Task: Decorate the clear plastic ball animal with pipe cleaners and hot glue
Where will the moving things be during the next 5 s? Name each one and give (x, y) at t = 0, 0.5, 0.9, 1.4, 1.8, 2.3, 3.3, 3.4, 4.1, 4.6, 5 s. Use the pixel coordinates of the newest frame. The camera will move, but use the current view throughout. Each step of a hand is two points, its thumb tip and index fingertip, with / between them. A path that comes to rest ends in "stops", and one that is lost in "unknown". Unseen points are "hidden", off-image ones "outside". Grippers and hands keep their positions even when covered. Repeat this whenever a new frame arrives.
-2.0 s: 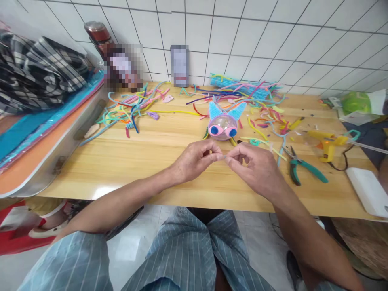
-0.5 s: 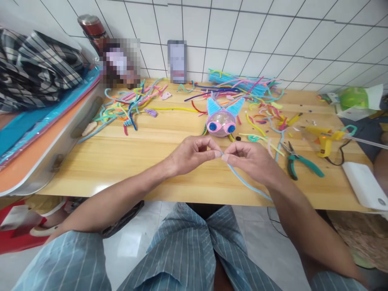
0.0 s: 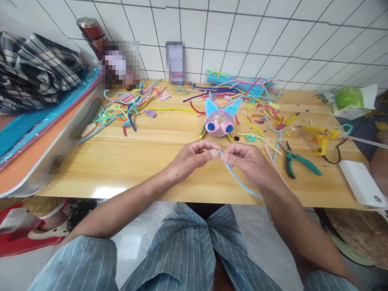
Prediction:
light blue pipe cleaner: (238, 180) (238, 182) (243, 186) (249, 180) (240, 155) (231, 120) (238, 112) (237, 114) (254, 148) (230, 147) (253, 145)
left hand: (225, 152)/(218, 155) (231, 150)/(216, 154) (232, 152)/(221, 157) (232, 149)/(220, 152) (238, 115)/(223, 127) (243, 119)/(225, 123) (251, 104)/(230, 114) (250, 112)/(229, 118) (254, 108)/(231, 116) (241, 88)/(227, 114) (246, 120)/(230, 123)
right hand: (217, 156)/(225, 162) (216, 155)/(225, 161) (218, 156)/(228, 163) (223, 151)/(230, 156) (225, 130)/(232, 133) (229, 123)/(230, 123) (230, 110)/(242, 118) (229, 114)/(240, 120) (231, 115)/(240, 123) (225, 109)/(232, 120) (231, 125)/(238, 130)

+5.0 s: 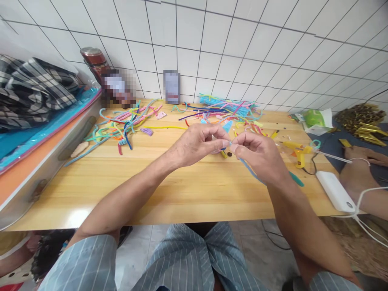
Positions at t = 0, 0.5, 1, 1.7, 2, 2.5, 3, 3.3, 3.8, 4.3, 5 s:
light blue pipe cleaner: (247, 166) (238, 168) (248, 172) (241, 180) (249, 177) (248, 172) (242, 175) (247, 173) (243, 172) (250, 174) (234, 172)
left hand: (240, 146)/(225, 146) (239, 132)/(226, 142) (232, 149)/(224, 151) (247, 142)/(229, 147) (249, 145)/(228, 148) (245, 143)/(231, 148) (241, 142)/(228, 148) (242, 140)/(230, 149) (243, 142)/(228, 148) (243, 148)/(231, 151) (236, 139)/(228, 148)

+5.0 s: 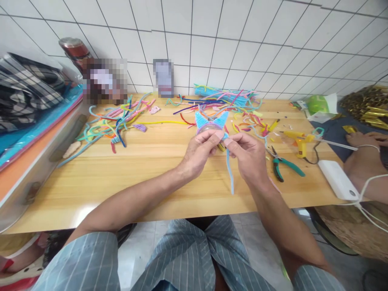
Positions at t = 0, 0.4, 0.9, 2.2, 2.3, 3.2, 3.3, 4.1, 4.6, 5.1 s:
light blue pipe cleaner: (229, 166) (243, 169) (230, 164) (244, 170) (229, 147) (226, 135) (226, 131) (227, 134) (234, 152) (222, 152)
left hand: (229, 130)/(222, 141) (234, 142)/(224, 146) (233, 138)/(228, 144) (237, 145)/(227, 149) (235, 145)/(224, 151) (226, 135)/(222, 140) (230, 132)/(220, 137) (231, 136)/(221, 137) (235, 133)/(223, 135) (226, 128)/(216, 137)
right hand: (219, 137)/(224, 147) (226, 144)/(229, 150) (226, 141)/(228, 147) (229, 146)/(233, 151) (231, 148)/(233, 153) (224, 136)/(230, 141) (221, 132)/(228, 137) (225, 136)/(228, 140) (224, 132)/(227, 137) (220, 134)/(220, 136)

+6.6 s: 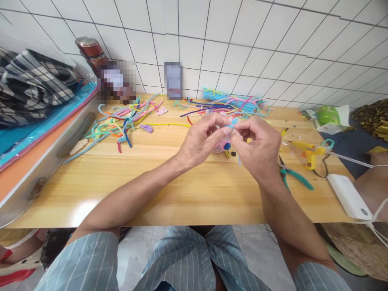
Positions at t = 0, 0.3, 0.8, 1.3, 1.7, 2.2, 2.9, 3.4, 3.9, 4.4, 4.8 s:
light blue pipe cleaner: (234, 137) (233, 133) (234, 154) (229, 153) (236, 157) (232, 154) (236, 155) stops
left hand: (237, 128)/(228, 130) (235, 131)/(227, 137) (240, 131)/(227, 135) (236, 131)/(226, 137) (228, 138)/(230, 142) (236, 133)/(227, 141) (229, 137)/(225, 142) (230, 136)/(228, 139) (237, 139)/(229, 142) (235, 143)/(227, 145) (244, 140)/(226, 144)
right hand: (227, 129)/(232, 138) (231, 133)/(233, 140) (225, 131)/(230, 137) (225, 135)/(231, 141) (228, 138)/(231, 145) (228, 138)/(230, 142) (228, 139)/(229, 143) (229, 140)/(232, 142) stops

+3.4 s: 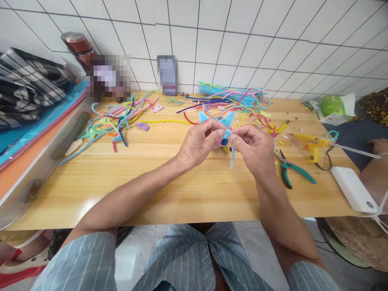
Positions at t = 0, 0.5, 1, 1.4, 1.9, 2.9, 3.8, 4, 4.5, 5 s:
light blue pipe cleaner: (233, 151) (232, 151) (234, 153) (234, 152) (227, 140) (235, 151) (236, 151) (226, 141) (233, 147) (229, 137)
left hand: (226, 131)/(224, 134) (233, 133)/(225, 136) (231, 137)/(223, 140) (239, 134)/(222, 139) (230, 139)/(223, 142) (239, 135)/(222, 138) (239, 136)/(225, 140) (232, 139)/(223, 144) (239, 133)/(223, 139) (237, 133)/(223, 139)

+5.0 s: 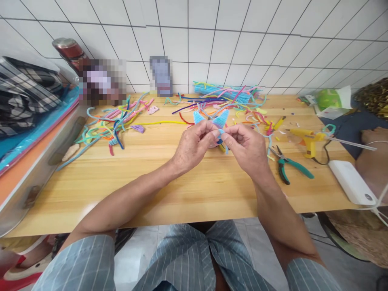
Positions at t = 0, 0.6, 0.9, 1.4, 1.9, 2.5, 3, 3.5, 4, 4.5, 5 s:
left hand: (229, 131)/(216, 137) (219, 136)/(217, 140) (225, 129)/(215, 136) (226, 127)/(218, 135) (230, 136)/(222, 139) (229, 135)/(218, 139) (234, 139)/(217, 144) (227, 131)/(216, 139) (231, 142)/(214, 147) (230, 132)/(219, 143) (233, 137)/(215, 141)

